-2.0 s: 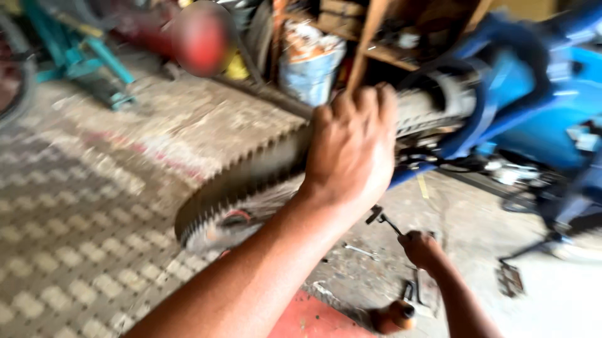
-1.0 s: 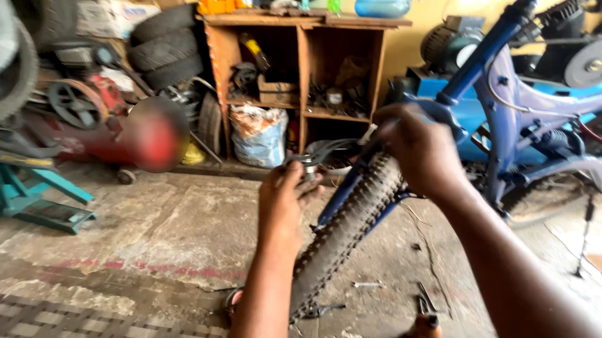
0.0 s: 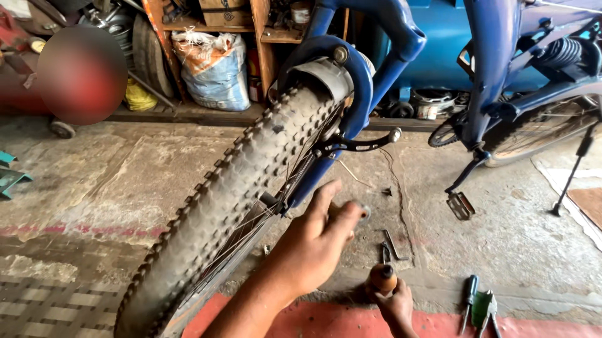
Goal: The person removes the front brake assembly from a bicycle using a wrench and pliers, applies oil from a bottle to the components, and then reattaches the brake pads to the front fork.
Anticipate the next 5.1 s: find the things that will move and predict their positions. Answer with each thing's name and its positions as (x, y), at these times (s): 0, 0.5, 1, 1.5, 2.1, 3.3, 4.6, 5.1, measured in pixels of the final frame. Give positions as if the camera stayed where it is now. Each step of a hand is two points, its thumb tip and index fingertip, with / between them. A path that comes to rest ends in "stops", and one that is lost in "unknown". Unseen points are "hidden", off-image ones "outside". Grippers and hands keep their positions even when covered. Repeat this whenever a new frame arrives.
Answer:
dark metal brake arm with pad: (350, 212) (358, 202) (388, 214) (416, 202) (419, 169) (417, 151) (374, 217) (349, 233)
orange oil bottle with black nozzle: (382, 280) (504, 125) outside outside hidden (590, 99) (385, 281) (385, 281)
left hand: (354, 211)/(338, 186) (357, 235)/(354, 179) (383, 250)/(390, 175) (403, 232)/(419, 161) (412, 183)/(429, 112) (416, 182)/(419, 91) (359, 172)/(372, 182) (353, 206)/(347, 190)
right hand: (370, 290)/(392, 280) (461, 157)/(506, 136) (515, 176)/(516, 103) (566, 139)/(535, 85) (592, 140)/outside (552, 145)/(574, 44) (419, 259)/(433, 249) (393, 264)/(394, 270)

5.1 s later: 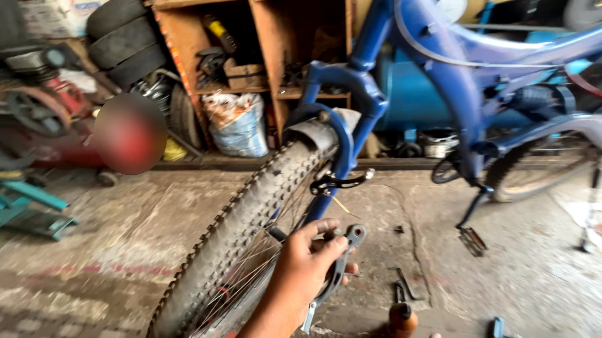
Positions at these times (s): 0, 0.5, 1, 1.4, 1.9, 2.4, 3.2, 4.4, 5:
dark metal brake arm with pad: (340, 263) (336, 256) (225, 180) (221, 220) (236, 225) (241, 219) (234, 217) (200, 213) (247, 213)
orange oil bottle with black nozzle: (402, 320) (393, 317) (438, 214) (378, 104) (261, 131) (229, 94) (151, 65) (370, 241) (381, 296)
left hand: (340, 238)/(339, 225) (340, 235)/(341, 225) (212, 163)/(226, 150) (198, 193)/(217, 188) (209, 207)/(223, 195) (210, 204)/(227, 192) (203, 204)/(222, 193) (179, 198)/(194, 192) (239, 203)/(232, 203)
right hand: (410, 303)/(413, 310) (401, 298)/(395, 303) (454, 210)/(433, 205) (422, 91)/(418, 98) (321, 119)/(350, 119) (305, 81)/(332, 85) (257, 78)/(287, 80) (433, 235)/(419, 223) (400, 306)/(385, 301)

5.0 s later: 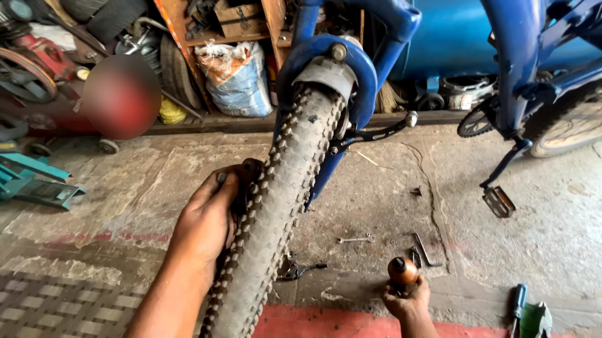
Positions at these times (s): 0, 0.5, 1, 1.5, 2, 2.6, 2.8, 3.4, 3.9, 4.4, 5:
dark metal brake arm with pad: (243, 192) (248, 203) (264, 231) (224, 189) (212, 166) (215, 155) (216, 162) (243, 177) (241, 156) (233, 155) (244, 158)
orange oil bottle with black nozzle: (403, 274) (353, 274) stops
blue bicycle: (414, 28) (414, 28) (414, 28) (456, 40) (428, 35) (428, 35) (428, 35) (428, 35) (428, 35) (428, 35) (415, 33)
black brake arm with silver bolt: (373, 134) (373, 134) (373, 134) (373, 134) (373, 134) (373, 134) (373, 134) (373, 134) (373, 134) (373, 134) (364, 169)
left hand: (231, 182)/(224, 180) (224, 196)/(226, 196) (252, 242)/(276, 241) (225, 194)/(224, 166) (229, 176)/(223, 137) (234, 165)/(227, 126) (234, 179)/(228, 132) (233, 204)/(250, 134) (243, 171)/(246, 132) (237, 165)/(235, 122) (220, 149)/(246, 129)
right hand: (420, 277)/(404, 272) (467, 258)/(456, 262) (409, 47)/(413, 66) (374, 127)/(388, 120) (407, 266)/(432, 275) (376, 260)/(394, 254) (364, 241)/(379, 234) (359, 228)/(368, 222) (395, 213)/(398, 205) (398, 153)/(402, 136) (364, 147)/(360, 129)

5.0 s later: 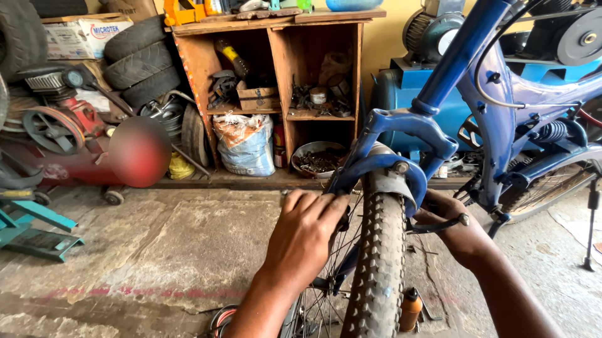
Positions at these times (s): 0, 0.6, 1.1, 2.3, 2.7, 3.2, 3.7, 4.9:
dark metal brake arm with pad: (340, 214) (325, 201) (326, 195) (263, 158) (245, 161) (253, 159) (288, 203) (314, 222)
left hand: (323, 207)/(342, 194) (339, 214)/(316, 177) (338, 216)/(335, 201) (264, 172)/(277, 173) (249, 167)/(270, 163) (265, 164)/(290, 167) (303, 215)/(306, 209) (327, 229)/(314, 219)
right hand: (412, 209)/(403, 195) (414, 207)/(404, 198) (449, 193)/(449, 187) (284, 130)/(298, 163) (275, 138)/(291, 155) (277, 153)/(295, 159) (492, 120)/(470, 146) (429, 182)/(424, 199)

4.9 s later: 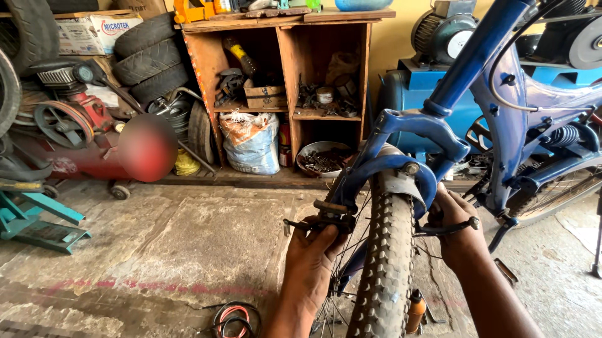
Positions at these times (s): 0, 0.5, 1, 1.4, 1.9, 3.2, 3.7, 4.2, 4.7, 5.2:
dark metal brake arm with pad: (322, 222) (321, 219) (321, 213) (323, 217) (324, 206) (349, 217) (331, 203) (318, 194) (291, 192) hidden
blue bicycle: (466, 146) (469, 145) (467, 145) (470, 144) (471, 145) (478, 153) (453, 145) (435, 142) (423, 141) (418, 140)
black brake arm with silver bolt: (448, 229) (449, 228) (448, 228) (450, 227) (450, 227) (543, 256) (543, 256) (543, 256) (336, 205) (324, 191)
left hand: (334, 229)/(321, 218) (336, 228)/(312, 214) (338, 223)/(315, 210) (340, 223)/(318, 207) (342, 218)/(317, 198) (431, 330)/(373, 233) (325, 225)/(305, 185) (321, 189)/(308, 180) (299, 197)/(303, 196) (336, 206)/(312, 162)
right hand: (439, 184)/(434, 200) (441, 181)/(427, 195) (440, 186)/(425, 196) (441, 185)/(429, 200) (441, 184)/(430, 200) (440, 186)/(423, 198) (420, 182)/(408, 189) (403, 181)/(393, 187) (399, 170)/(392, 177) (388, 171)/(385, 183)

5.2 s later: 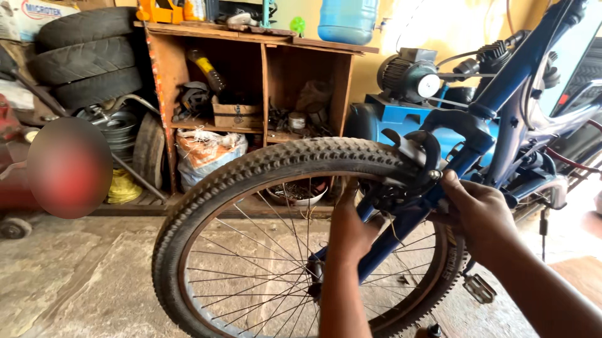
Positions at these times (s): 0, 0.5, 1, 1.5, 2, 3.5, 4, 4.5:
blue bicycle: (482, 141) (478, 140) (481, 141) (480, 139) (482, 138) (473, 144) (460, 152) (460, 152)
black brake arm with silver bolt: (412, 189) (409, 189) (414, 191) (413, 191) (414, 192) (405, 199) stops
left hand: (382, 217)/(350, 169) (365, 197)/(358, 172) (373, 221)/(351, 186) (371, 209)/(356, 170) (365, 203)/(354, 170) (353, 187)/(348, 178) (375, 225)/(345, 185) (423, 243)/(350, 183)
right hand: (449, 174)/(433, 189) (446, 177)/(432, 194) (443, 183)/(440, 199) (431, 200)/(446, 210) (445, 174)/(447, 202) (437, 181)/(442, 207) (440, 147)/(442, 147) (353, 140)/(372, 133)

